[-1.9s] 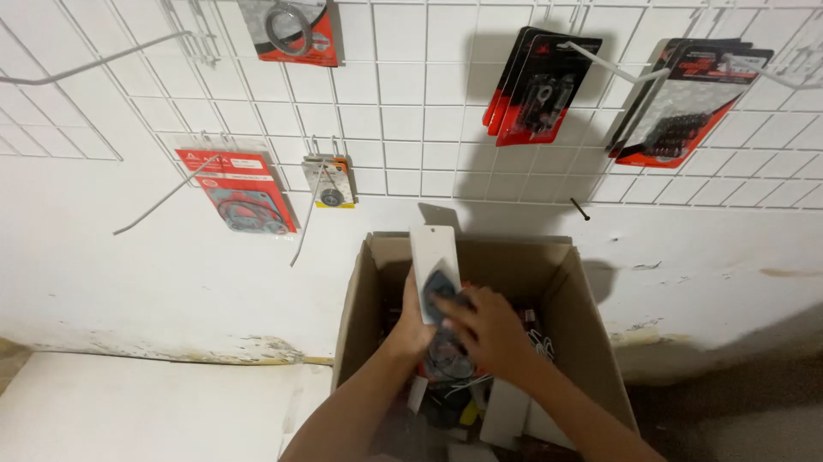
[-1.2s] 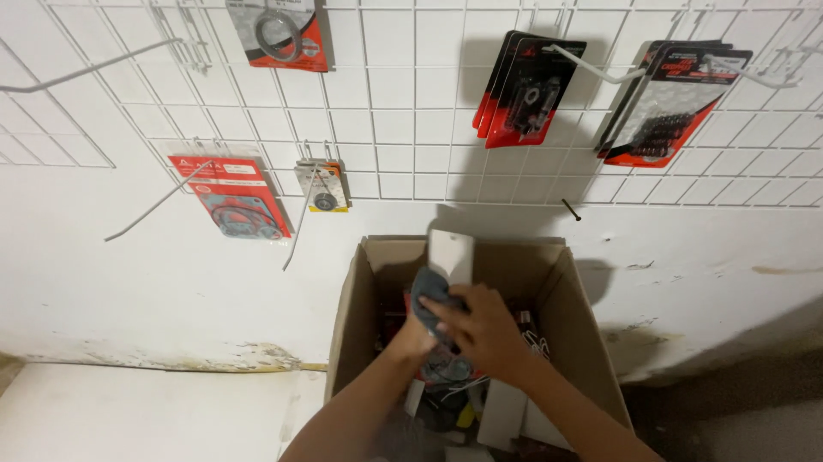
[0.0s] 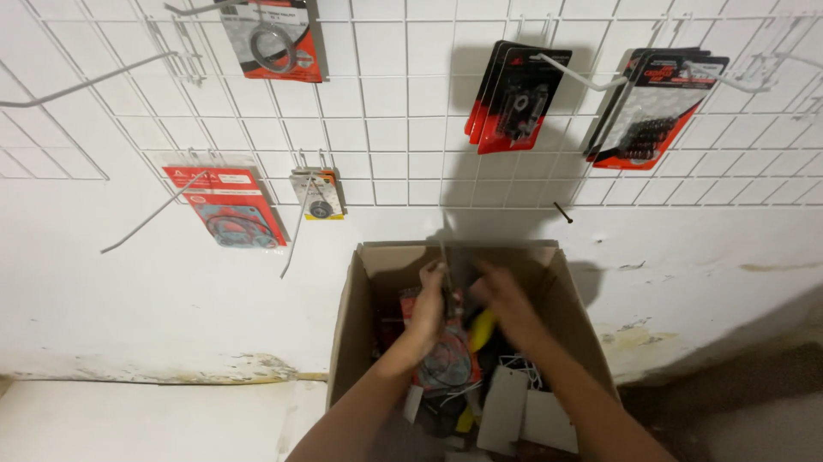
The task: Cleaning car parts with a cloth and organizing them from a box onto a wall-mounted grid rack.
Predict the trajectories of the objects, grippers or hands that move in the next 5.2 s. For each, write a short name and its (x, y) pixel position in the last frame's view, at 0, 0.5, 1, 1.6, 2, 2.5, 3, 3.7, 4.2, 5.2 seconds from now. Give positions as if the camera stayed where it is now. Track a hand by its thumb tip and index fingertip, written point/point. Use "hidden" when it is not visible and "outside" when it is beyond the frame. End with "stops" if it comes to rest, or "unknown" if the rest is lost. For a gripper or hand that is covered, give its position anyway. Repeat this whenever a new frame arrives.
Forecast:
gray blister pack of springs with white back: (449, 282) (459, 282) (477, 288) (472, 303) (472, 306) (464, 303) (458, 297) (462, 277) (461, 277) (468, 276)
dark gray cloth with yellow patch: (471, 285) (503, 286) (452, 283) (475, 275) (475, 276) (478, 270) (462, 285) (465, 275) (474, 275) (476, 282)
left hand: (445, 261)/(438, 262) (430, 253)/(460, 258) (442, 260)/(474, 274) (446, 260)/(482, 273) (449, 260)/(484, 276) (446, 256)/(474, 277) (450, 242)/(471, 263) (434, 247)/(463, 265) (443, 251)/(468, 253) (443, 257)/(466, 269)
right hand: (484, 291)/(479, 262) (473, 293)/(490, 260) (448, 323)/(444, 278) (502, 290)/(473, 258) (487, 284)/(476, 275) (486, 281)/(471, 256) (455, 302)/(458, 283) (468, 278)/(463, 255) (484, 259)/(478, 242) (466, 301)/(468, 284)

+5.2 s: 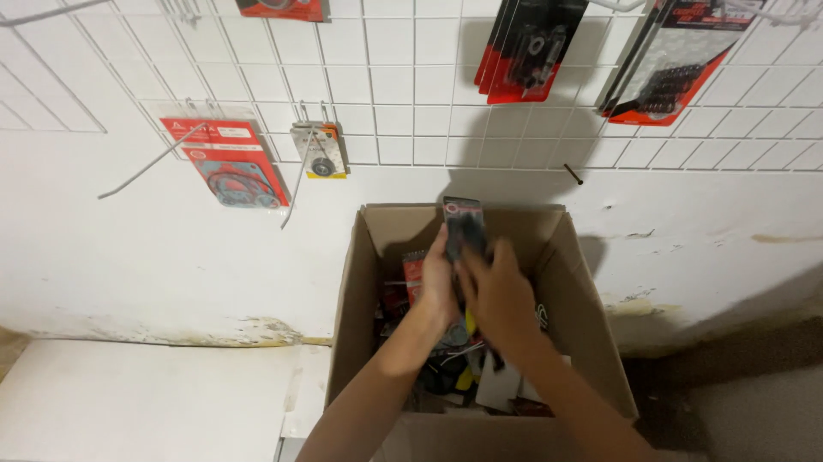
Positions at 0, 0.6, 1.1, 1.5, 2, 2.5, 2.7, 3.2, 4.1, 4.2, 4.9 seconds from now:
gray blister pack of springs with white back: (464, 241) (461, 247) (460, 243) (455, 242) (466, 246) (479, 262) (468, 238) (472, 239) (475, 248) (473, 257) (482, 265)
dark gray cloth with yellow patch: (472, 246) (479, 269) (489, 277) (489, 283) (472, 299) (486, 220) (464, 250) (467, 241) (464, 218) (487, 210) (492, 212)
left hand: (439, 222)/(463, 234) (430, 224)/(478, 218) (430, 216)/(468, 219) (425, 228)/(463, 216) (431, 230)/(479, 223) (458, 231)/(492, 239) (440, 222)/(477, 225) (443, 218)/(462, 231) (448, 228)/(470, 236) (462, 229)/(473, 244) (466, 227)/(486, 246)
right hand: (461, 265)/(464, 248) (477, 297)/(486, 263) (492, 286)/(488, 277) (487, 304)/(492, 298) (472, 332)/(468, 304) (481, 219)/(479, 191) (450, 278)/(450, 248) (455, 272)/(452, 239) (461, 253)/(459, 229) (485, 228)/(488, 207) (488, 236)/(486, 235)

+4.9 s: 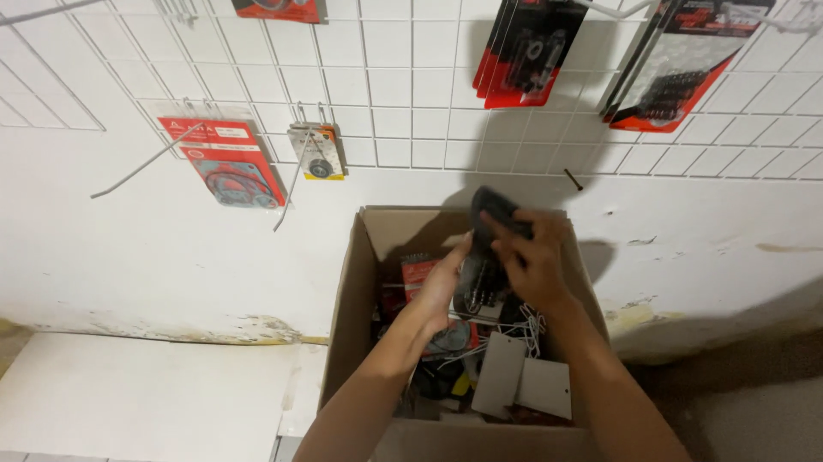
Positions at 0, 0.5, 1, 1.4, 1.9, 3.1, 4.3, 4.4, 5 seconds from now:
gray blister pack of springs with white back: (484, 272) (474, 252) (425, 230) (446, 246) (480, 261) (481, 263) (485, 296) (489, 297) (470, 274)
dark gray cloth with yellow patch: (495, 218) (504, 216) (458, 268) (480, 282) (490, 233) (501, 222) (503, 247) (504, 243) (479, 294)
left hand: (468, 233)/(488, 253) (448, 218)/(452, 231) (382, 212)/(423, 203) (422, 225)/(450, 224) (470, 229)/(491, 232) (470, 236)/(477, 253) (475, 269)/(493, 266) (473, 266)/(492, 276) (445, 267)/(470, 266)
right hand: (490, 243)/(488, 241) (497, 239)/(492, 215) (450, 287)/(451, 280) (509, 258)/(483, 255) (487, 241)/(490, 205) (505, 232)/(505, 224) (496, 268)/(493, 237) (499, 263)/(497, 231) (472, 326)/(465, 297)

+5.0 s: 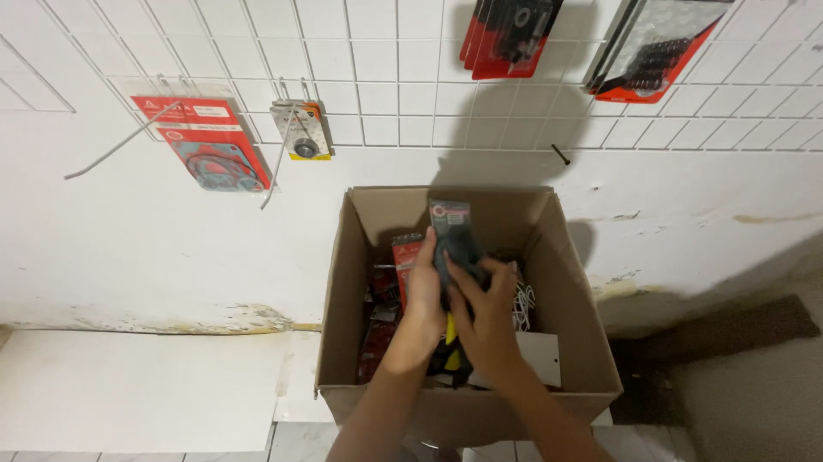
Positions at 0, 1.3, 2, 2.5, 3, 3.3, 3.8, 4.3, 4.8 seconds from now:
gray blister pack of springs with white back: (451, 244) (440, 252) (455, 257) (457, 260) (455, 257) (471, 270) (465, 283) (474, 280) (465, 282)
dark gray cloth with yellow patch: (460, 262) (478, 281) (470, 232) (471, 234) (469, 244) (497, 226) (485, 218) (500, 228) (479, 227)
left hand: (426, 237)/(452, 236) (404, 228)/(452, 222) (438, 232)/(469, 250) (447, 240)/(470, 257) (436, 247)/(470, 254) (453, 252)/(477, 251) (452, 238)/(479, 250) (468, 246)/(475, 257) (455, 243)/(477, 258)
right hand: (453, 293)/(446, 265) (498, 317)/(477, 295) (462, 252)/(467, 229) (460, 263)/(467, 235) (461, 278)/(468, 246) (495, 243)/(504, 211) (481, 236)/(486, 198) (485, 250)/(500, 220) (477, 262)/(474, 224)

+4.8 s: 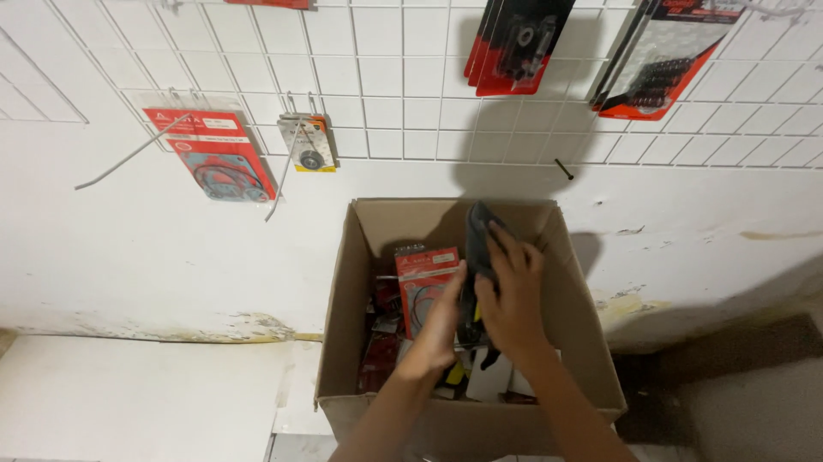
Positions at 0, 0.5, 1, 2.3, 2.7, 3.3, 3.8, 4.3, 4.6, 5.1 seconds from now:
gray blister pack of springs with white back: (469, 295) (470, 294) (464, 287) (448, 279) (441, 267) (450, 276) (453, 270) (452, 274) (459, 283) (476, 259)
dark gray cloth with yellow patch: (484, 241) (489, 245) (487, 267) (486, 292) (455, 313) (479, 264) (457, 259) (456, 254) (482, 250) (512, 289)
left hand: (460, 256)/(482, 272) (456, 263)/(486, 264) (440, 263)/(476, 265) (416, 254)/(460, 245) (413, 259)/(450, 251) (417, 251)/(457, 254) (426, 243)/(460, 259) (427, 249)/(456, 258) (457, 250)/(454, 260) (444, 255)/(417, 237)
right hand: (481, 276)/(478, 238) (494, 287)/(489, 242) (490, 313)/(485, 277) (483, 342)/(482, 297) (450, 363)/(449, 318) (510, 301)/(482, 259) (450, 297)/(449, 261) (447, 297)/(447, 258) (487, 266)/(488, 235) (481, 299)/(504, 265)

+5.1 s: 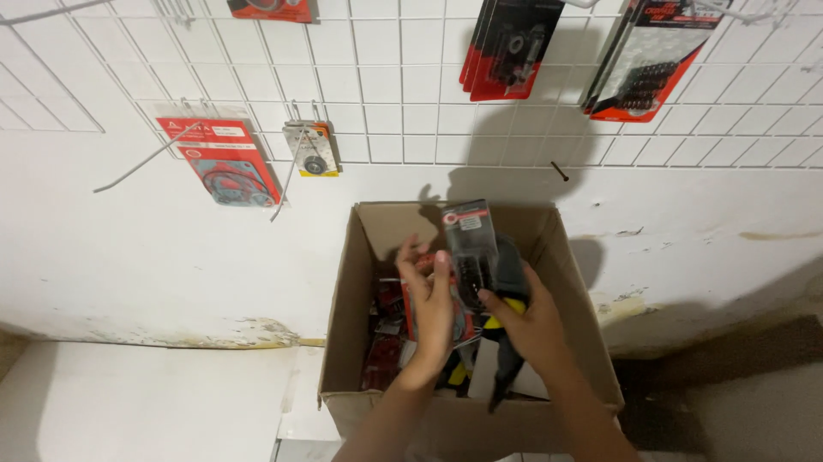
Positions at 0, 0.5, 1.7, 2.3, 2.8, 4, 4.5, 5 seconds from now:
gray blister pack of springs with white back: (473, 257) (454, 280) (446, 281) (440, 277) (440, 278) (461, 287) stops
dark gray cloth with yellow patch: (509, 285) (473, 262) (448, 279) (437, 321) (478, 294) (481, 251) (478, 248) (508, 235)
left hand: (441, 252)/(415, 236) (415, 284)/(448, 245) (424, 268)/(446, 271) (427, 267)/(444, 270) (428, 265)/(452, 261) (443, 261)/(464, 259) stops
right hand: (478, 295)/(502, 262) (463, 305)/(470, 260) (455, 335)/(433, 288) (448, 383)/(421, 338) (487, 343)/(470, 308) (479, 299)/(469, 256) (482, 295)/(464, 255) (518, 268)/(509, 236)

